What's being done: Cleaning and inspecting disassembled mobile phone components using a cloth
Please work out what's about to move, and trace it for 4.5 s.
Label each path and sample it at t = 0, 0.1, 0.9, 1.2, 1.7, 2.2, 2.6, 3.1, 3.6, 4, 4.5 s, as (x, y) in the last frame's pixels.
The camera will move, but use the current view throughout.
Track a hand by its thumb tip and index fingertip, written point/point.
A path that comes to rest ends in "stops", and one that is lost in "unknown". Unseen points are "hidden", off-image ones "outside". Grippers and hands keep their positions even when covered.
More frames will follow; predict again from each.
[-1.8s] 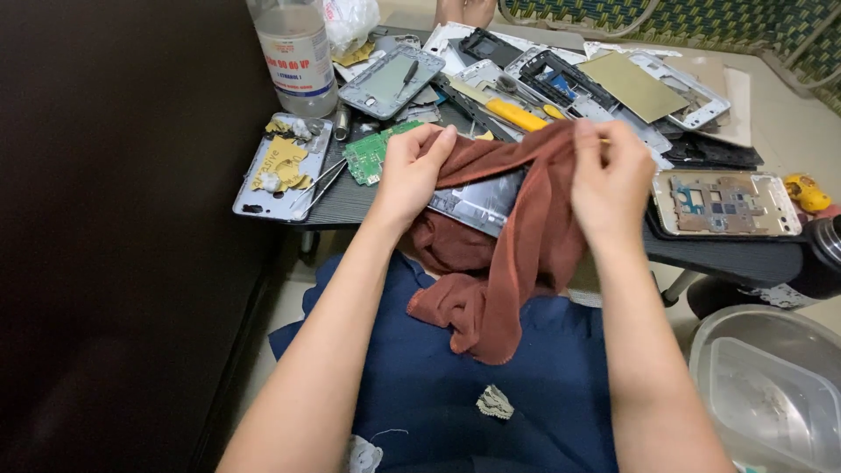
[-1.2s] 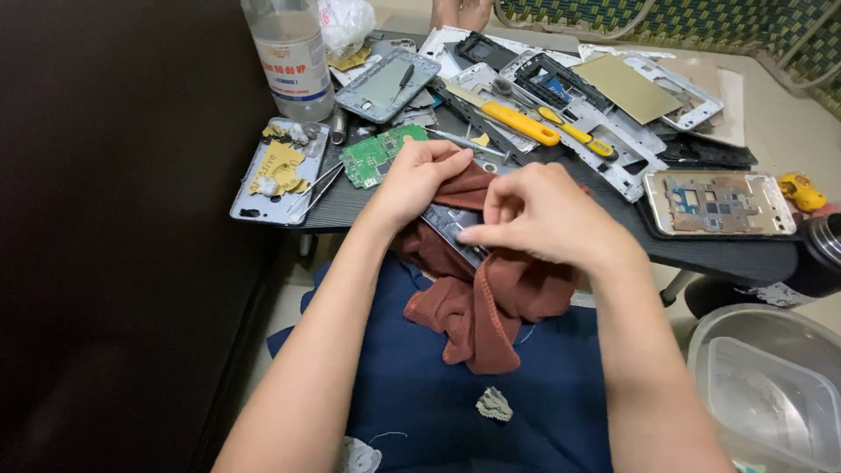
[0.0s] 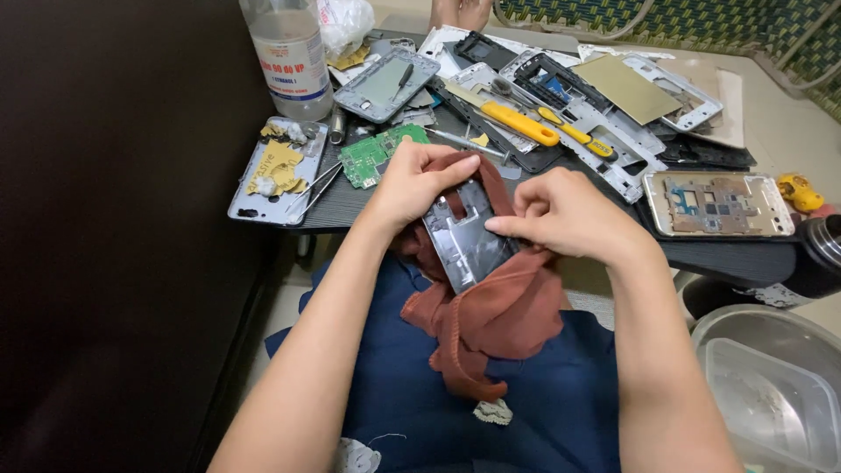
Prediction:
reddish-brown cloth: (493, 292) (493, 293) (501, 271) (507, 272) (494, 282) (480, 250) (482, 254) (467, 259) (467, 271) (477, 272) (474, 284)
black phone frame: (468, 236) (469, 238) (480, 234) (480, 219) (480, 220) (542, 184) (545, 135) (527, 221) (548, 279) (538, 235) (511, 229)
left hand: (472, 160)/(474, 162) (476, 163)/(478, 167) (433, 157)/(440, 165) (416, 159)/(420, 120) (431, 138)/(434, 135) (390, 110)/(401, 132) (402, 128)/(407, 93) (421, 256)/(386, 265) (475, 115)/(472, 128) (440, 107)/(425, 116) (455, 231)/(421, 246)
right hand: (500, 234)/(526, 238) (499, 231)/(521, 246) (575, 231)/(590, 232) (590, 150)/(586, 135) (480, 192)/(491, 194) (567, 145)/(558, 155) (570, 77)/(556, 102) (521, 165)/(522, 154) (505, 237)/(512, 266) (536, 203)/(542, 213) (504, 192)/(534, 213)

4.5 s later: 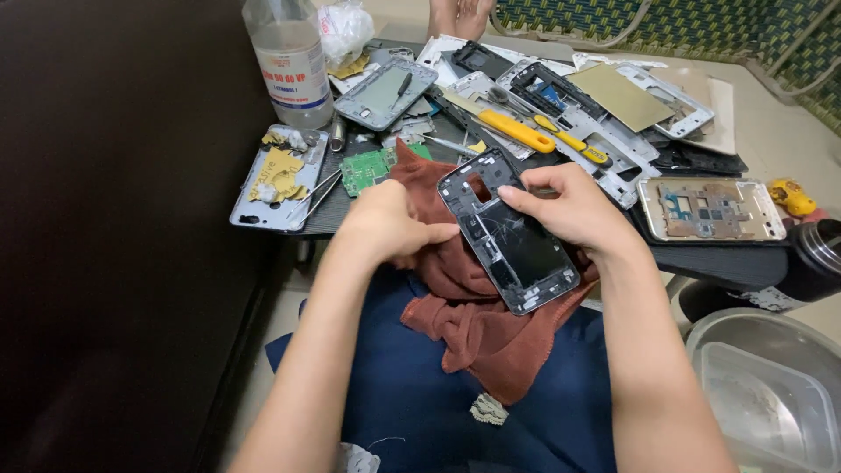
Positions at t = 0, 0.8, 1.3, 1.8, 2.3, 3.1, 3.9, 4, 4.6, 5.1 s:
reddish-brown cloth: (473, 286) (504, 266) (483, 268) (506, 267) (496, 280) (498, 272) (513, 283) stops
black phone frame: (509, 233) (592, 214) (527, 213) (562, 173) (539, 235) (493, 211) (488, 200) (484, 198) (485, 194) (492, 200)
small yellow adhesive paper scrap: (285, 185) (285, 185) (285, 185) (285, 185) (285, 185) (285, 185) (291, 151) (337, 144) (476, 208) (433, 208)
left hand: (454, 235)/(421, 250) (451, 165)/(440, 146) (422, 157)/(418, 139) (442, 204)/(449, 186) (435, 205)/(440, 186) (408, 208)/(416, 165) (300, 168)/(295, 156) (335, 158)/(341, 154) (463, 216)/(467, 187) (449, 223)/(424, 187)
right hand: (501, 197)/(531, 218) (594, 169)/(634, 194) (534, 172)/(538, 190) (575, 122)/(564, 139) (535, 191)/(540, 208) (476, 176)/(484, 163) (460, 233)/(461, 186) (457, 236)/(452, 180) (472, 210)/(471, 194) (423, 202)/(425, 191)

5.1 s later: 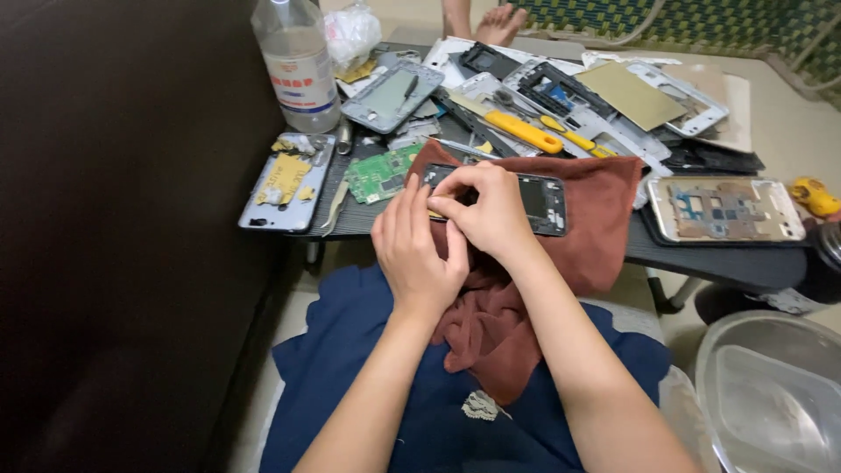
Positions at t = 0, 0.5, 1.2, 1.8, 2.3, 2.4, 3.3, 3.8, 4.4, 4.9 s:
right hand: (428, 204)/(430, 192) (447, 206)/(450, 197) (451, 201)/(461, 198) (450, 202)/(457, 200) (451, 197)/(462, 198) (447, 200)/(457, 198) (453, 202)/(463, 202) (447, 203)/(455, 201) (454, 211)/(459, 200) (450, 209)/(452, 197)

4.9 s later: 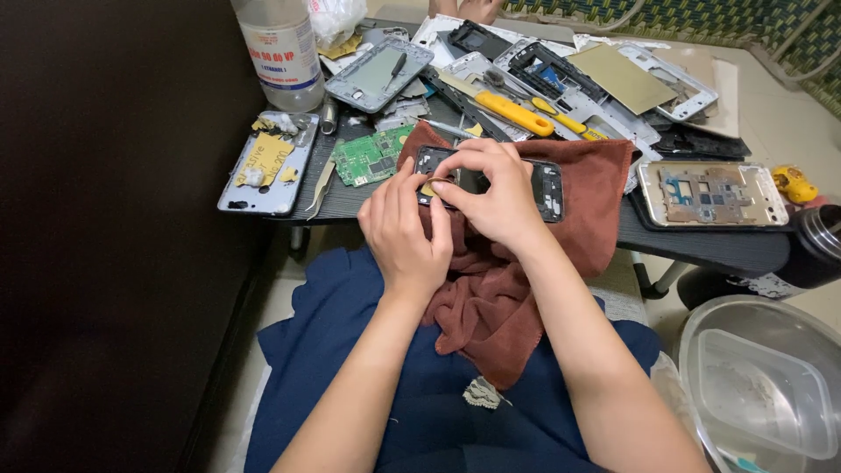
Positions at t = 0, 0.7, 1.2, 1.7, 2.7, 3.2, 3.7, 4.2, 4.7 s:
small yellow adhesive paper scrap: (430, 189) (431, 184) (433, 183) (419, 191) (432, 191) (427, 196) (444, 203) (439, 199) (434, 195)
left hand: (437, 198)/(426, 181) (436, 197)/(425, 181) (430, 194)/(419, 172) (425, 184)/(417, 198) (425, 155)/(422, 147) (403, 179)/(403, 188) (422, 192)/(428, 197) (433, 188)/(434, 197) (417, 188)/(419, 195)

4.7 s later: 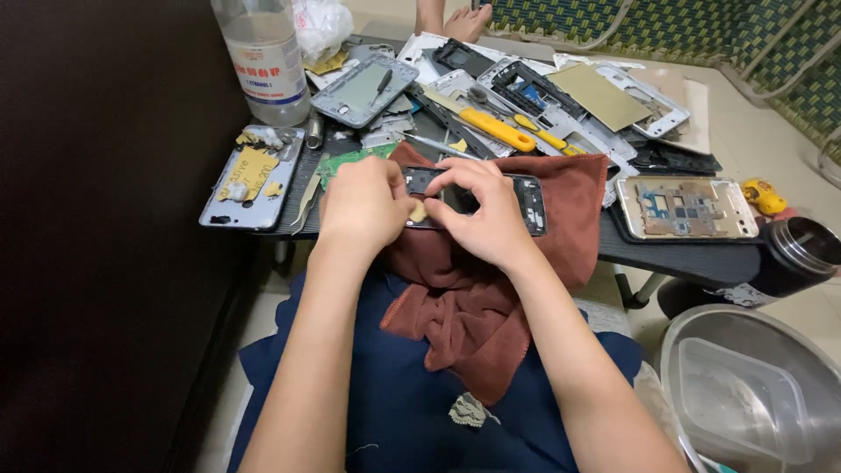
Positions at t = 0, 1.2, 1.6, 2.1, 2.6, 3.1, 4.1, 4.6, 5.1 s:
small yellow adhesive paper scrap: (418, 210) (420, 192) (431, 174) (431, 184) (422, 184) (424, 184) (432, 180) (432, 182) (424, 182)
left hand: (401, 203)/(402, 210) (398, 166)/(395, 176) (416, 137)/(447, 153) (402, 150)/(424, 150) (396, 152)/(425, 150) (394, 152)/(419, 153) stops
right hand: (426, 205)/(428, 193) (428, 196)/(431, 192) (432, 176)/(437, 177) (412, 177)/(421, 178) (423, 175)/(433, 189) (426, 180)/(436, 195) (433, 175)/(444, 195) (433, 177)/(442, 196) (423, 182)/(436, 195)

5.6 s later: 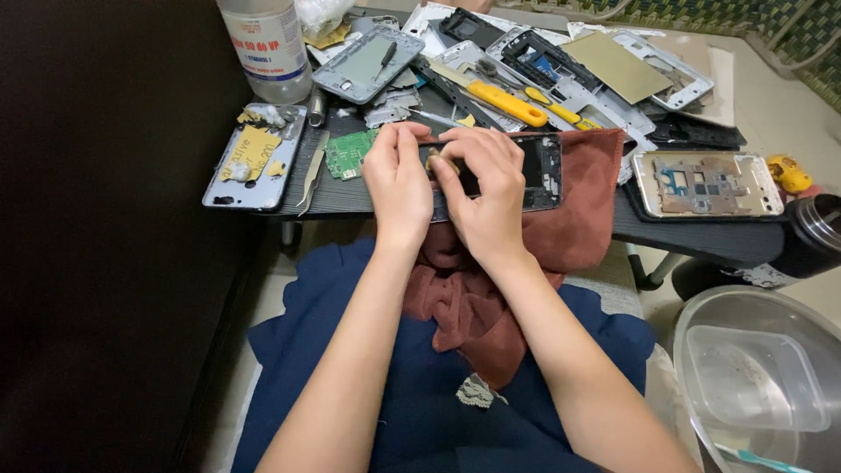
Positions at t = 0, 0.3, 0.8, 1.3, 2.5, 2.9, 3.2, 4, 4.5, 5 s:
left hand: (400, 129)/(426, 133) (401, 129)/(431, 132) (401, 131)/(432, 134) (402, 129)/(428, 132) (396, 138)/(413, 123) (396, 136)/(417, 127) stops

